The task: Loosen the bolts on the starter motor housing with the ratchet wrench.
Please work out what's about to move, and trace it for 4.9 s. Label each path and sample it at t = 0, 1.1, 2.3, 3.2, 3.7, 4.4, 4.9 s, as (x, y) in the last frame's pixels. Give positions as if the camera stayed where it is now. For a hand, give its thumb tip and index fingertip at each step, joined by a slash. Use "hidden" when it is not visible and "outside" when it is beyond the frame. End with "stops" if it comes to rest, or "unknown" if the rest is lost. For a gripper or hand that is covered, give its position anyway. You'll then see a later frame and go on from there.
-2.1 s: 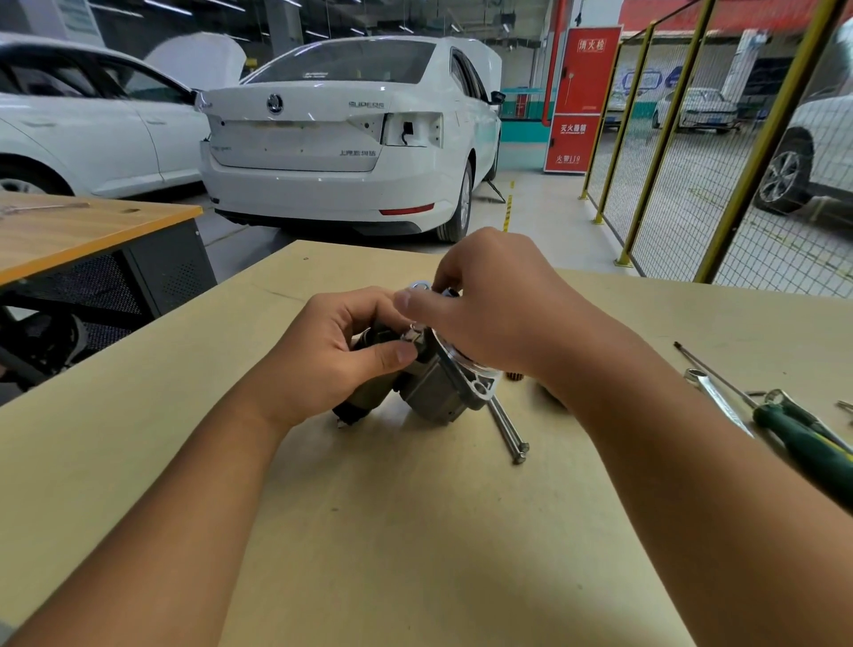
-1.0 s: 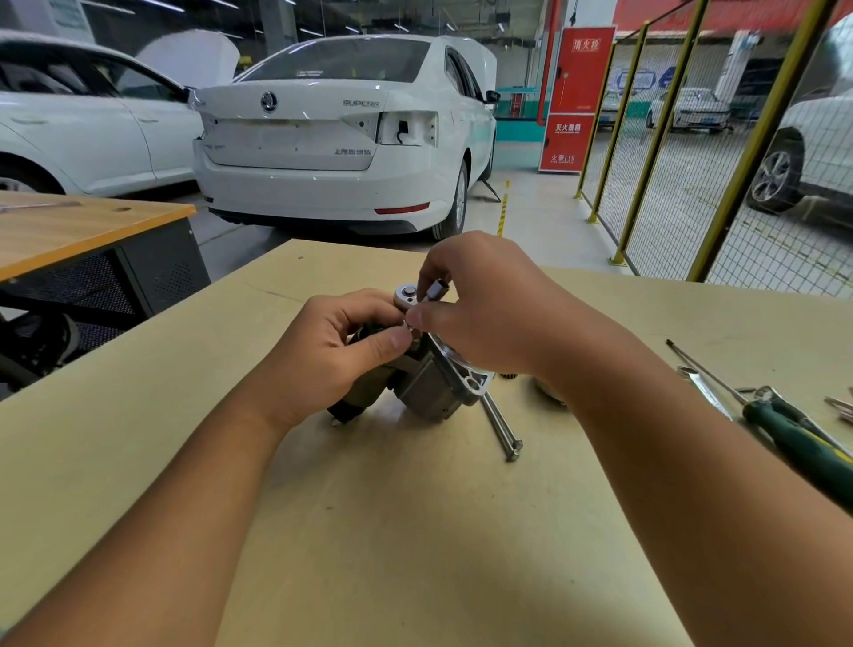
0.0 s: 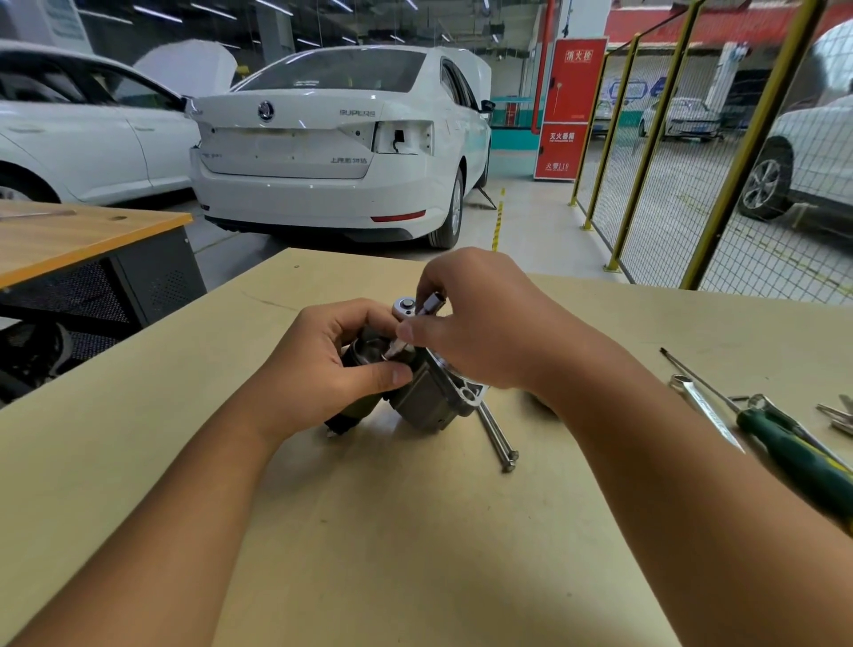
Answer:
ratchet wrench with green handle: (407, 308) (424, 289) (426, 311) (542, 449) (535, 443) stops
silver socket extension bar: (418, 320) (437, 302) (452, 339) (562, 439) (559, 437) (550, 421) (551, 422)
right hand: (393, 320)/(416, 317) (413, 292)/(442, 294) (426, 299)/(457, 334) (531, 418)/(582, 441) (531, 419)/(576, 438) (530, 427)/(561, 439) (530, 427)/(561, 439)

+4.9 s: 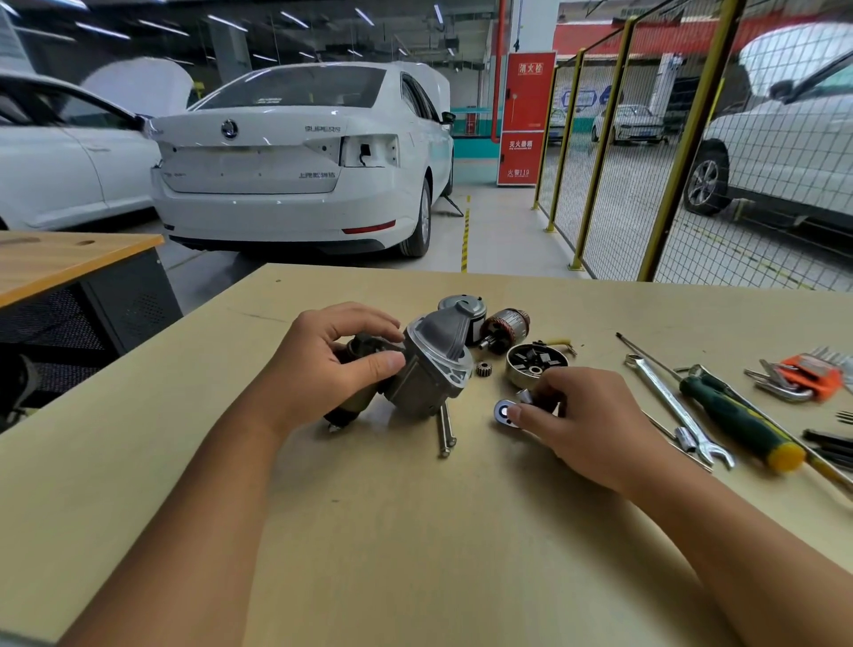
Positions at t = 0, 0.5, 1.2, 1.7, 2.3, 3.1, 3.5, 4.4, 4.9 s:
gray starter motor housing with solenoid: (417, 367) (416, 366) (414, 369) (417, 369) (422, 380) stops
ratchet wrench with green handle: (509, 414) (510, 416) (520, 422) (553, 433) stops
silver socket extension bar: (525, 399) (526, 400) (541, 427) (533, 420) (544, 371) (411, 317) (404, 313) (409, 316) (411, 317)
left hand: (398, 360)/(402, 343) (389, 350)/(403, 346) (390, 357)/(387, 338) (404, 379)/(391, 349) (400, 348)/(402, 353) (375, 318)/(407, 346) (376, 318)/(401, 335) (382, 321)/(408, 335) (395, 314)/(416, 329)
right hand: (508, 405)/(534, 413) (509, 406)/(539, 418) (511, 404)/(537, 413) (517, 387)/(537, 403) (542, 347)/(549, 364) (405, 298)/(421, 287) (397, 297)/(421, 290) (394, 288)/(424, 295) (403, 294)/(411, 295)

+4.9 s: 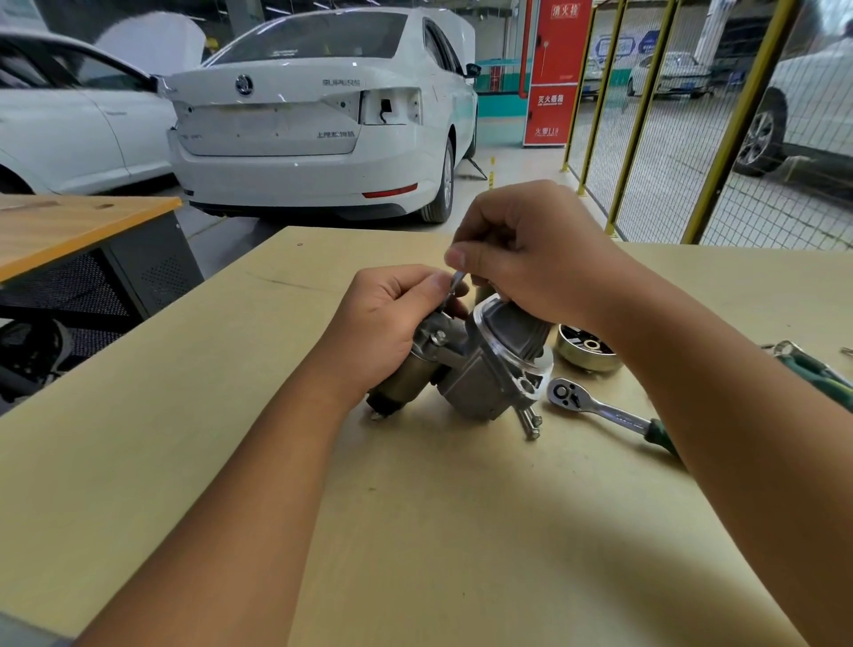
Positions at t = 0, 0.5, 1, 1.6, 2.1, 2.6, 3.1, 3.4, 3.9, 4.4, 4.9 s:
ratchet wrench with green handle: (626, 420) (626, 420) (626, 420) (626, 420) (578, 399) (681, 366) (572, 308) (582, 306) (557, 317) (558, 313) (557, 305)
silver socket extension bar: (456, 282) (464, 270) (462, 270) (462, 271) (462, 263) (463, 265) (465, 266) (467, 266) (462, 268) (454, 274) (452, 273)
left hand: (437, 278)/(461, 296) (443, 279)/(458, 289) (450, 265)/(474, 294) (451, 273)/(465, 281) (448, 272)/(462, 282) (447, 275)/(459, 286) (451, 277)/(462, 287) (455, 275)/(467, 289) (451, 273)/(464, 291) (427, 265)/(451, 319) (420, 251)/(434, 318)
right hand: (449, 254)/(458, 255) (441, 213)/(498, 273) (444, 227)/(485, 268) (446, 232)/(487, 274) (561, 379)/(587, 384) (621, 253)/(620, 255) (492, 220)/(495, 235) (485, 223)/(494, 235) (480, 264)/(487, 252) (482, 249)/(495, 236) (473, 248)/(482, 230)

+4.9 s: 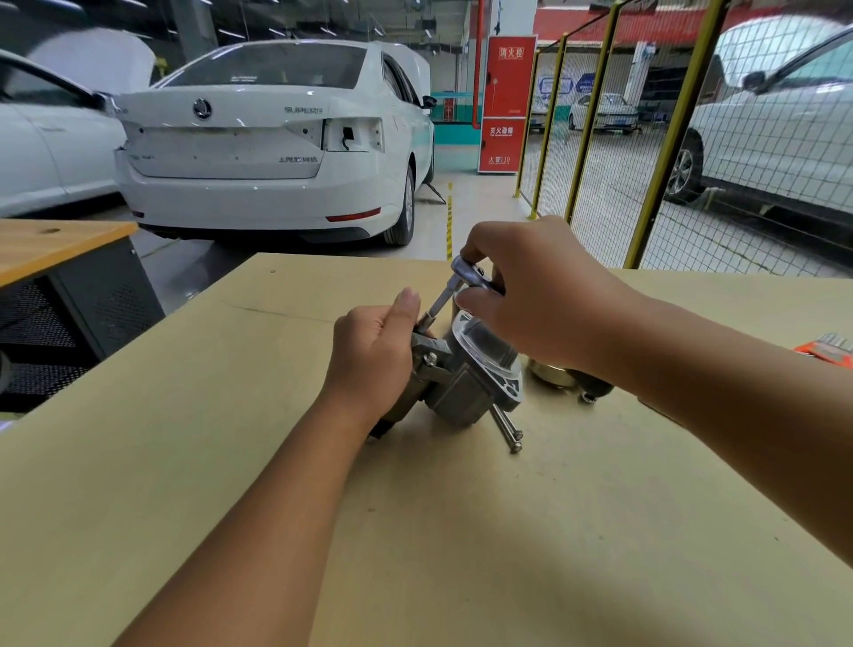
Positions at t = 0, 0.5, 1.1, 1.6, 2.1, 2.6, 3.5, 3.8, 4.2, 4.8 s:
ratchet wrench with green handle: (536, 331) (474, 277) (482, 284) (482, 281) (626, 421) (620, 477) (600, 455) stops
left hand: (408, 283)/(419, 344) (480, 376)/(437, 339) (469, 351)/(443, 327) (422, 312)/(435, 340) (425, 316)/(437, 338) (427, 317)/(440, 338) (420, 314)/(435, 330) (420, 310)/(435, 324) (420, 312)/(440, 327) (421, 318)/(434, 324)
right hand: (459, 281)/(465, 264) (456, 290)/(469, 268) (465, 292)/(463, 260) (467, 292)/(468, 277) (543, 375)/(542, 339) (539, 433)/(532, 401) (443, 273)/(459, 301) (427, 256)/(441, 284) (426, 288)/(443, 286) (431, 264)/(466, 298)

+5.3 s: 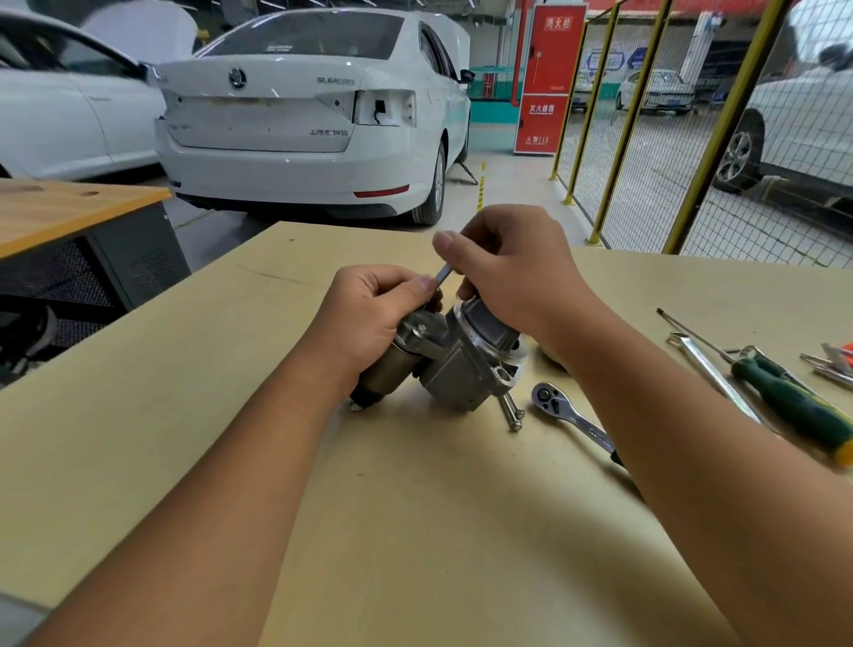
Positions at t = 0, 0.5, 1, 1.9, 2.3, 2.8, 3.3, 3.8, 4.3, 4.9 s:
silver socket extension bar: (443, 275) (441, 276) (441, 280) (442, 275) (440, 276) (437, 273) (436, 274) (438, 275) (440, 279) (430, 293)
left hand: (425, 281)/(437, 297) (423, 278)/(437, 305) (442, 341)/(445, 298) (421, 279)/(437, 309) (422, 278)/(439, 302) (420, 279)/(443, 305) (421, 284)/(437, 305) (422, 277)/(429, 310) (432, 283)/(432, 315) (397, 241)/(416, 292)
right hand: (437, 230)/(453, 254) (438, 231)/(458, 255) (448, 248)/(450, 239) (434, 233)/(470, 274) (439, 238)/(443, 259) (444, 251)/(441, 258) (440, 249)/(435, 250) (428, 242)/(427, 236) (420, 250)/(436, 269) (422, 267)/(417, 274)

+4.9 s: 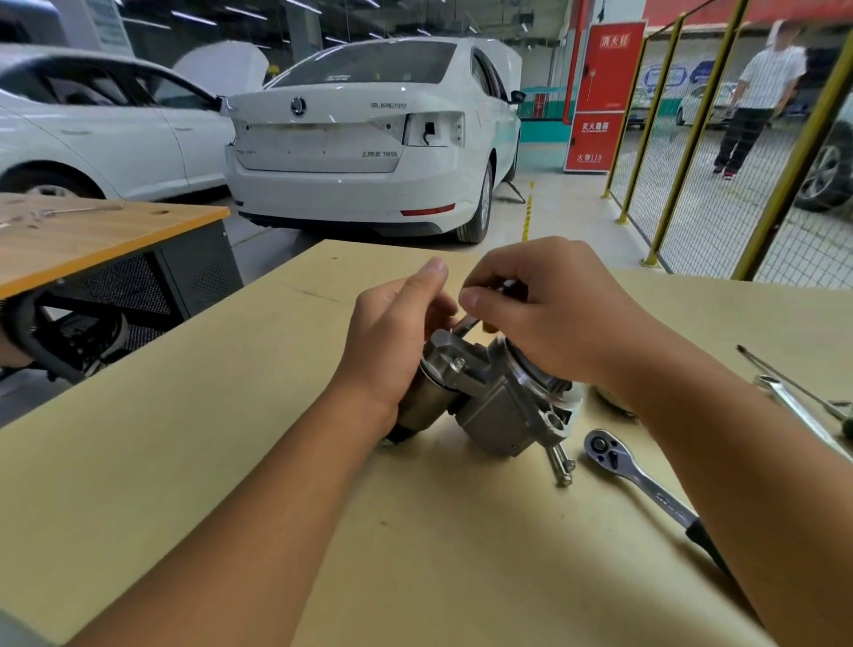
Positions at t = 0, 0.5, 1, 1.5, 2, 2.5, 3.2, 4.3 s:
gray starter motor housing with solenoid: (488, 392) (493, 390) (492, 392) (500, 391) (502, 393) (507, 391) (516, 390) (520, 387)
silver socket extension bar: (469, 321) (472, 324) (491, 309) (498, 304) (498, 302) (484, 321) (489, 325) (490, 328)
left hand: (436, 264)/(455, 318) (432, 269)/(449, 303) (468, 413)/(468, 303) (486, 429)/(465, 376) (498, 362)/(474, 347) (519, 398)/(474, 345) (526, 380)/(476, 350) (523, 369)/(474, 333)
right hand: (462, 293)/(456, 301) (462, 296)/(487, 322) (449, 312)/(464, 311) (464, 311)/(473, 316) (460, 299)/(460, 301) (461, 293)/(463, 297) (467, 304)/(460, 295) (470, 309)/(471, 287)

